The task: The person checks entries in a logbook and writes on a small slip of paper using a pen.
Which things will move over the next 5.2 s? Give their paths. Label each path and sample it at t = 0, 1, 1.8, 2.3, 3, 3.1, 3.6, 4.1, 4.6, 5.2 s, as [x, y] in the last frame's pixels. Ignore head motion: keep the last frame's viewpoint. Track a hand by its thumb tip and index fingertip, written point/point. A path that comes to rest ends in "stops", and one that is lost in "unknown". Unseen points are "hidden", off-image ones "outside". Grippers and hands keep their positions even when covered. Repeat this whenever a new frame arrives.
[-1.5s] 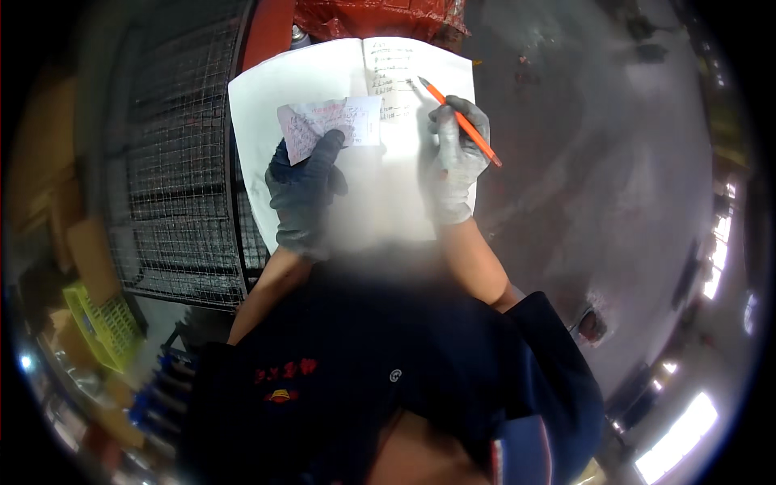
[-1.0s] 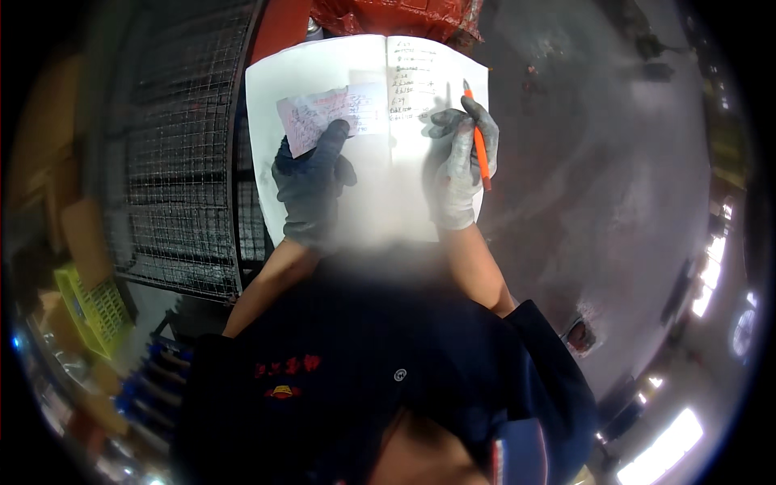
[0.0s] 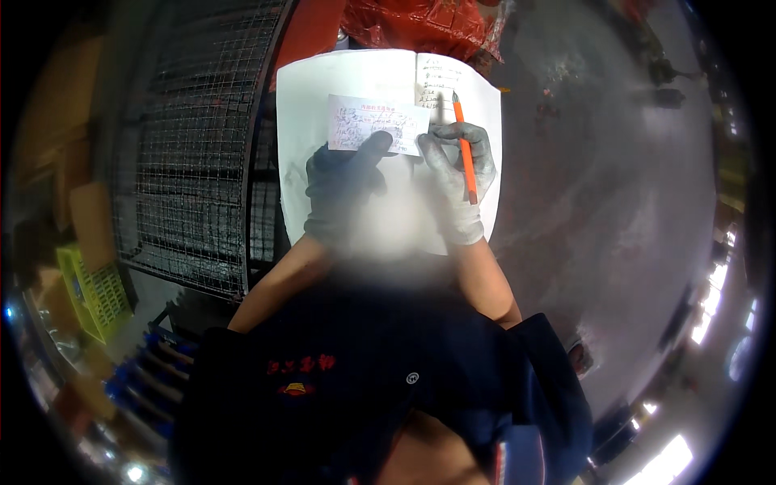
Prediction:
small handwritten paper slip: [378, 125] [346, 120] stops
orange pen: [464, 147] [488, 178] [494, 175] [514, 149] [508, 140] [508, 141] [509, 141] [511, 140] [511, 140] [460, 140]
left hand: [386, 140]/[380, 150] [358, 128]/[350, 163] [358, 133]/[354, 145] [362, 135]/[355, 143] [362, 131]/[363, 158] [362, 131]/[363, 157] stops
right hand: [419, 143]/[442, 132] [474, 154]/[478, 154] [480, 151]/[479, 148] [502, 122]/[501, 104] stops

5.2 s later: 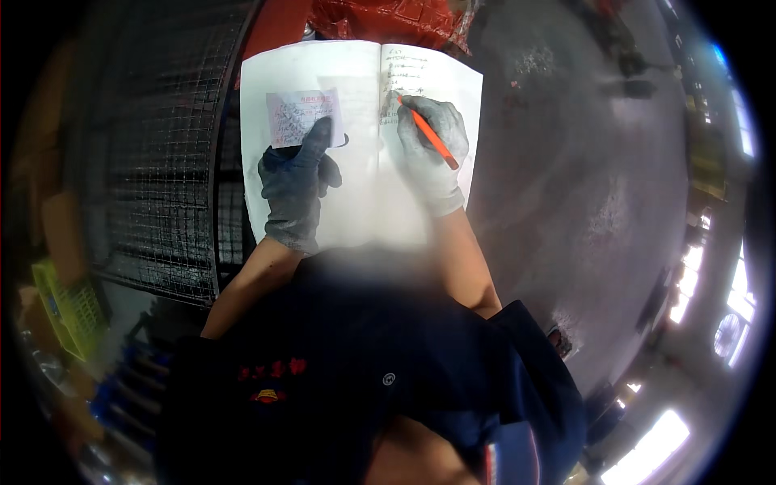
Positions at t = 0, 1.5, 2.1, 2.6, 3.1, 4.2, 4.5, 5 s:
small handwritten paper slip: [306, 118] [342, 124] [343, 124] [342, 124] [345, 122] stops
orange pen: [427, 131] [410, 146] [416, 147] stops
left hand: [330, 121]/[331, 146] [348, 129]/[344, 141] [347, 137]/[343, 145] [345, 136]/[342, 146] [350, 135]/[345, 143] [350, 132]/[349, 140] [340, 128]/[342, 141] [346, 135]/[346, 141]
right hand: [402, 114]/[407, 105] [355, 148]/[390, 127] [377, 136]/[398, 127] stops

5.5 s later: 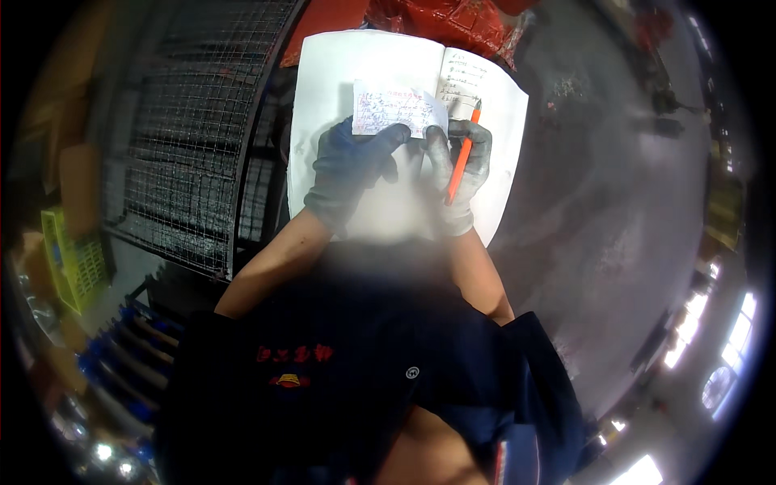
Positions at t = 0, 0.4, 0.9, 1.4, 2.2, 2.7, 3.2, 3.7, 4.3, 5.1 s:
small handwritten paper slip: [399, 110] [399, 110] [371, 103] [351, 101] [369, 96] [355, 100] [351, 99] [348, 99] [377, 113] [398, 118]
orange pen: [464, 150] [464, 151] [498, 160] [520, 181] [537, 187] [486, 171] [487, 167] [513, 184] [494, 178] [472, 163]
left hand: [404, 129]/[396, 134] [404, 129]/[395, 130] [380, 115]/[383, 134] [361, 112]/[370, 122] [377, 112]/[378, 119] [364, 113]/[363, 112] [361, 117]/[353, 109] [360, 114]/[358, 113] [393, 128]/[387, 136] [399, 141]/[394, 147]
right hand: [428, 132]/[451, 128] [428, 132]/[449, 128] [474, 134]/[492, 132] [515, 159]/[523, 158] [533, 165]/[550, 163] [473, 143]/[480, 139] [468, 140]/[480, 138] [509, 158]/[513, 147] [455, 160]/[485, 141] [435, 139]/[461, 135]

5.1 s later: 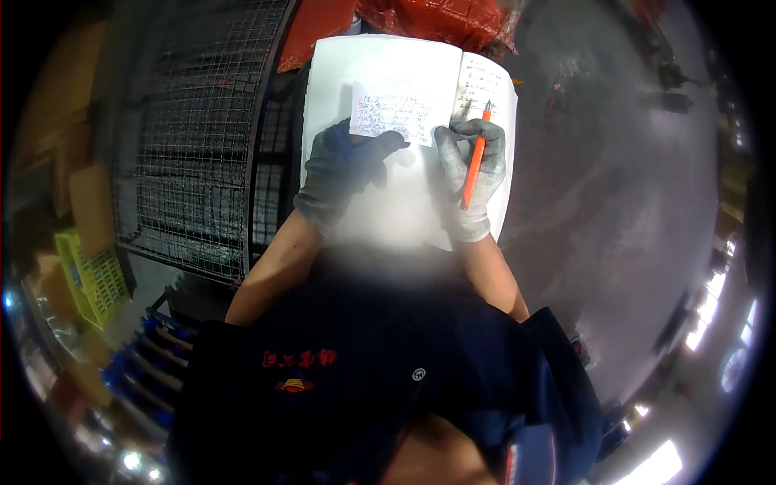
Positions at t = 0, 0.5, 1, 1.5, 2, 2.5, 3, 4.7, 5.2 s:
small handwritten paper slip: [395, 115] [398, 119] [390, 115] [383, 110] [380, 109] [381, 110] [381, 109] [406, 112] [407, 109]
orange pen: [477, 155] [481, 158] [516, 185] [510, 184] [494, 176] [478, 174] [497, 177] hidden [480, 151]
left hand: [398, 139]/[394, 146] [397, 137]/[393, 144] [393, 133]/[389, 136] [389, 131]/[384, 134] [388, 124]/[387, 136] [390, 130]/[386, 135] [389, 128]/[385, 138] [397, 143]/[400, 138] [402, 143]/[400, 141]
right hand: [436, 134]/[462, 127] [447, 134]/[469, 128] [521, 169]/[507, 139] [494, 159]/[497, 157] [475, 154]/[488, 152] [458, 154]/[472, 153] [478, 153]/[489, 153] unknown

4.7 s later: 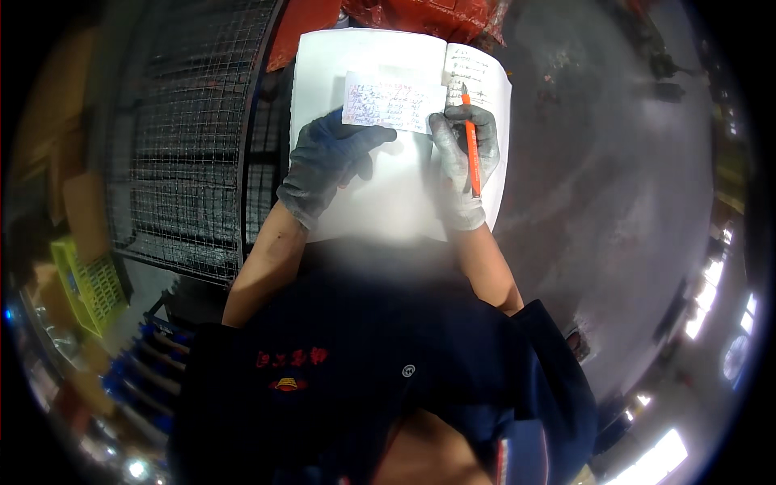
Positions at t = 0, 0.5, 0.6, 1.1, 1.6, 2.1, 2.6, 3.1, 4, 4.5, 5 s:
small handwritten paper slip: [393, 103] [394, 100] [392, 102] [390, 104] [367, 102] [360, 98] [361, 97] [366, 99] [372, 108] [376, 105] [272, 114]
orange pen: hidden [469, 140] [468, 139] [467, 141] [504, 166] [470, 163] [478, 162] [515, 168] [438, 45] [426, 24] [428, 148]
left hand: [385, 134]/[388, 129] [390, 135]/[389, 133] [391, 136]/[389, 133] [391, 139]/[388, 140] [375, 118]/[373, 135] [367, 115]/[368, 130] [368, 115]/[368, 132] [371, 115]/[373, 137] [370, 128]/[376, 152] [373, 127]/[377, 149] [279, 129]/[278, 130]

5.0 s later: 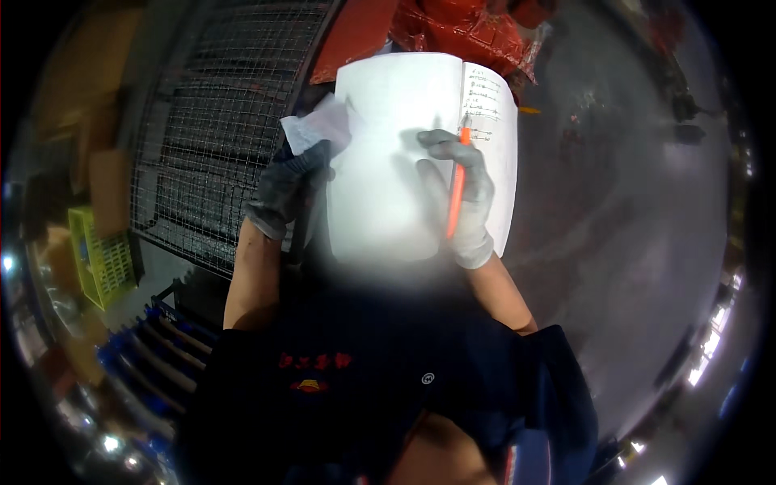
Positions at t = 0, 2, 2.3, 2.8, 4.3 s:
small handwritten paper slip: [316, 126] [345, 71] [331, 65] [339, 66] [336, 71]
orange pen: [458, 176] [573, 233] stops
left hand: [321, 141]/[319, 142] [348, 99]/[381, 104] [339, 90]/[357, 101] [343, 87]/[365, 97] [340, 93]/[353, 83]
right hand: [421, 165]/[437, 150] [558, 204]/[568, 199] stops

